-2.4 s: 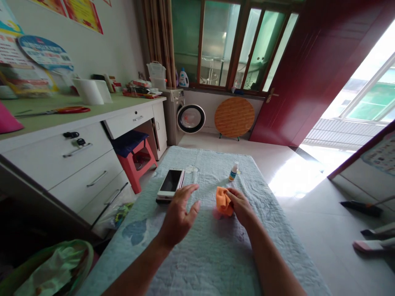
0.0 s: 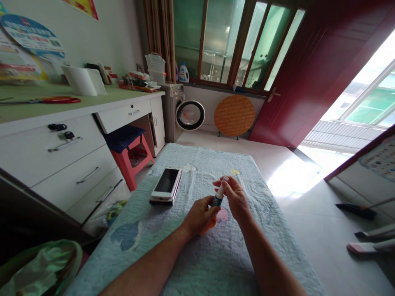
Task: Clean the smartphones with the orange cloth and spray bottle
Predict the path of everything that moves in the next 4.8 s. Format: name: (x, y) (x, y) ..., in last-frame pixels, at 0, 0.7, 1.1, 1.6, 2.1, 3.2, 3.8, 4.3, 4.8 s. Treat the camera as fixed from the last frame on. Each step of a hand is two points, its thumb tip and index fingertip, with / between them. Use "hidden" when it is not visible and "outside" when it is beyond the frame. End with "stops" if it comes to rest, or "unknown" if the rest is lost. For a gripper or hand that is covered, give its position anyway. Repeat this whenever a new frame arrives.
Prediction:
orange cloth: (209, 225) (210, 222) (208, 223) (207, 213) (206, 197) (199, 194) stops
small spray bottle with blue label: (218, 199) (215, 198) (213, 196) (229, 196) (223, 194) (213, 200) stops
left hand: (220, 208)/(220, 209) (220, 206)/(218, 205) (219, 204)/(218, 202) (217, 206)/(213, 197) (206, 191)/(202, 186) (199, 190)/(200, 187) (196, 188)/(200, 186) stops
right hand: (224, 181)/(221, 180) (235, 185)/(232, 181) (220, 186)/(219, 179) (232, 180)/(230, 185) (220, 187)/(225, 174) (213, 201)/(205, 184) (213, 202)/(205, 188) stops

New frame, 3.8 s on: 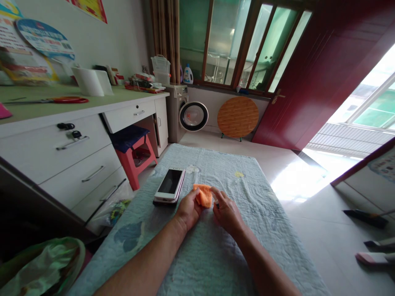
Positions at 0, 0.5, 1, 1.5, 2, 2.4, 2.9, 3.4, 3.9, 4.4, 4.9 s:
small spray bottle with blue label: (216, 203) (216, 204) (216, 205) (216, 205) (216, 205) (216, 206) (214, 205) (222, 199) (237, 175) stops
right hand: (217, 205)/(209, 190) (217, 206)/(209, 190) (216, 207)/(207, 189) (216, 207)/(207, 189) (216, 207)/(207, 190) (215, 208)/(206, 190) (214, 206)/(206, 189) (219, 201)/(219, 182) (235, 174)/(237, 171) (233, 169)/(237, 169) (237, 173)/(240, 163)

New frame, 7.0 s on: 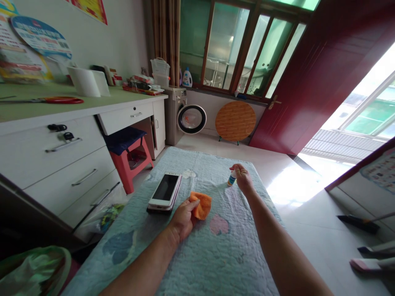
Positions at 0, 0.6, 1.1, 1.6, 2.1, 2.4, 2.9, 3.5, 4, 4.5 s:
orange cloth: (201, 206) (202, 205) (205, 206) (201, 205) (201, 206) (202, 205) (207, 207) (214, 215) (220, 212) (220, 213)
small spray bottle with blue label: (232, 178) (233, 175) (218, 188) (214, 194) (230, 177) stops
clear bottle cap: (236, 169) (239, 167) (225, 182) (230, 175) (235, 170) stops
left hand: (201, 200)/(201, 197) (203, 204)/(202, 198) (207, 201)/(208, 197) (202, 201)/(203, 197) (201, 201)/(203, 196) (201, 201)/(204, 196) (207, 203)/(209, 197) (209, 207)/(211, 203) (176, 190)/(166, 175) (171, 191)/(160, 177)
right hand: (236, 166)/(232, 169) (235, 169)/(235, 164) (224, 187)/(226, 174) (222, 197)/(212, 187) (231, 171)/(230, 172) (229, 173)/(229, 174) (218, 195)/(222, 183) (217, 218)/(213, 207) (224, 212)/(214, 200) (226, 210)/(215, 201)

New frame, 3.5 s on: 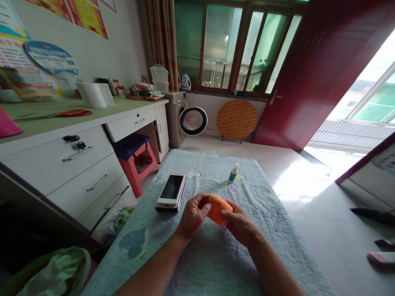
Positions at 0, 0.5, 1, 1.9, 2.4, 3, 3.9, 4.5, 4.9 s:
orange cloth: (218, 210) (224, 207) (224, 208) (232, 201) (234, 198) (217, 202) (223, 202) (211, 197) (221, 195)
white smartphone: (171, 188) (171, 188) (175, 187) (210, 206) (215, 215) (217, 219) (217, 216) stops
left hand: (213, 203)/(215, 199) (181, 189)/(171, 175) (177, 190)/(166, 178) (211, 214)/(207, 199) (216, 237)/(215, 204) (218, 233)/(218, 213) (218, 234)/(215, 214) stops
right hand: (222, 212)/(217, 202) (228, 207)/(218, 196) (230, 205)/(219, 197) (238, 200)/(231, 191) (235, 199)/(234, 197) (218, 210)/(215, 208) (223, 203)/(222, 207) (214, 204)/(208, 196) (224, 200)/(219, 200)

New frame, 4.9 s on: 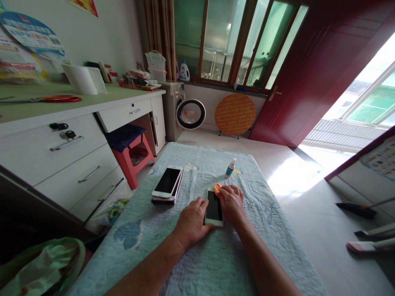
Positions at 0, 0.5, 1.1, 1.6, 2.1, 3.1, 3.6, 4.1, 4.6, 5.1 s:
orange cloth: (218, 189) (208, 190) (213, 204) (220, 191) (210, 194) (220, 196) (211, 190) (214, 189) (219, 192) (212, 197)
left hand: (214, 227)/(211, 206) (213, 226)/(211, 205) (218, 226)/(212, 207) (213, 226)/(211, 207) (212, 226)/(210, 193) (213, 225)/(210, 205) stops
right hand: (220, 193)/(215, 194) (210, 197)/(206, 192) (216, 208)/(213, 215) (222, 194)/(217, 194) (210, 202)/(206, 198) (219, 198)/(218, 201) (209, 198)/(207, 192) (214, 194)/(212, 193) (217, 196)/(217, 196) (212, 203)/(210, 209)

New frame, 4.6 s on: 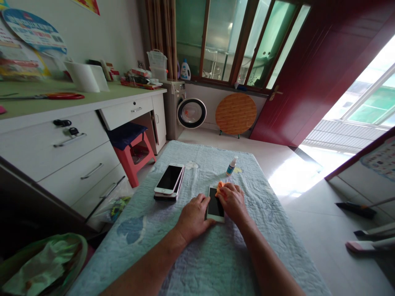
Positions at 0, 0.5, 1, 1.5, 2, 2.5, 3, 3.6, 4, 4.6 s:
orange cloth: (220, 189) (214, 195) (210, 206) (222, 220) (216, 222) (221, 193) (213, 191) (217, 189) (222, 187) (221, 190)
right hand: (218, 194)/(218, 194) (214, 200)/(211, 206) (209, 216)/(210, 223) (224, 221)/(222, 229) (218, 217)/(216, 224) (222, 191)/(219, 195) (211, 196)/(208, 198) (220, 192)/(214, 188) (220, 193)/(219, 191) (222, 190)/(219, 192)

